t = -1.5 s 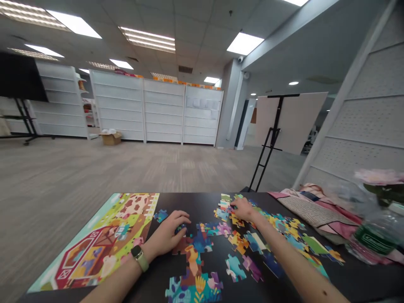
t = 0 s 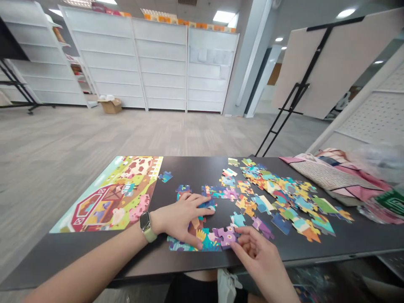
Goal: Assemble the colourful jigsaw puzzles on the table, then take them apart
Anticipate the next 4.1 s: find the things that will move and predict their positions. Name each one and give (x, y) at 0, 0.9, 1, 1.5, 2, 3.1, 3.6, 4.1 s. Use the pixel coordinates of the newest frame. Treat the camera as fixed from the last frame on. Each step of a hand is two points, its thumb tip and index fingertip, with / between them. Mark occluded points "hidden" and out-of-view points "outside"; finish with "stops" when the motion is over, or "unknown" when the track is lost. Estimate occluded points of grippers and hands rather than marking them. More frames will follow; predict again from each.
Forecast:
pink-purple puzzle piece with rings: (226, 237) (233, 191) (228, 188) (222, 190) (227, 194) (221, 196) stops
left hand: (202, 253)/(216, 213) (207, 230)/(213, 201) (205, 226)/(211, 203) (203, 213)/(207, 204) (202, 213)/(207, 205) stops
right hand: (232, 240)/(233, 234) (237, 184)/(232, 181) (231, 181)/(227, 179) (225, 183)/(221, 180) (232, 187)/(226, 185) (225, 192)/(227, 194) (262, 212)/(251, 208) (264, 237)/(259, 227)

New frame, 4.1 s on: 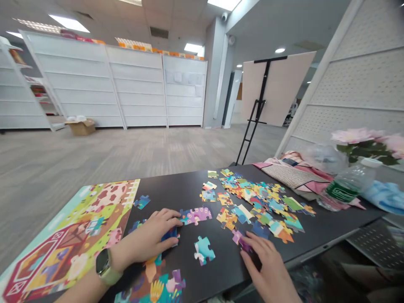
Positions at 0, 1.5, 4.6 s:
dark purple puzzle piece: (241, 241) (209, 226) (206, 228)
light turquoise puzzle piece: (203, 250) (192, 252) (154, 196)
left hand: (178, 239)/(185, 228) (185, 279)/(191, 266) (154, 201)/(156, 197)
right hand: (244, 248)/(239, 238) (210, 220)/(208, 222) unknown

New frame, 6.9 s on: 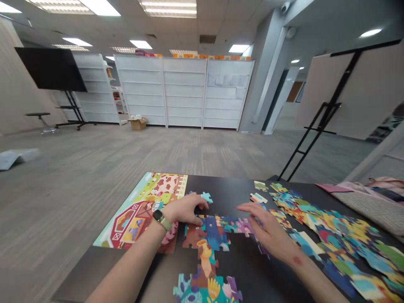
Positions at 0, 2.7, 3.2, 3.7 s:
left hand: (199, 220)/(207, 209) (206, 211)/(215, 203) (197, 200)/(202, 190) (195, 199)/(201, 191)

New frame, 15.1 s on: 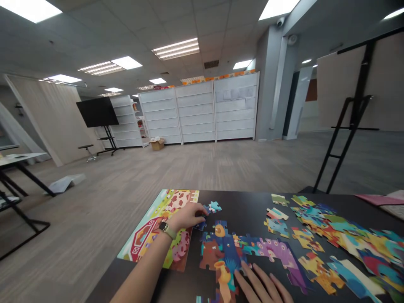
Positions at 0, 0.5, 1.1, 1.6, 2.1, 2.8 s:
red and teal puzzle piece: hidden (384, 272) (384, 272) (384, 272) (315, 280) (212, 293)
left hand: (204, 220)/(208, 216) (208, 225)/(212, 223) (234, 300)/(253, 265) (241, 302)/(255, 259) (232, 240)/(235, 237) (217, 284)/(221, 263)

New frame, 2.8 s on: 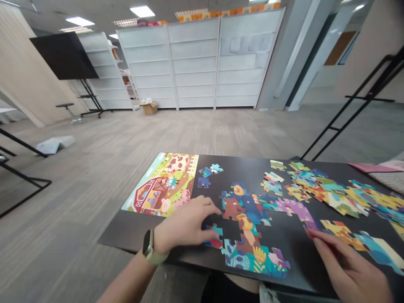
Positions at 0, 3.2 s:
left hand: (220, 229)/(224, 215) (194, 230)/(198, 230)
right hand: (312, 241)/(307, 232) (325, 264)/(301, 228)

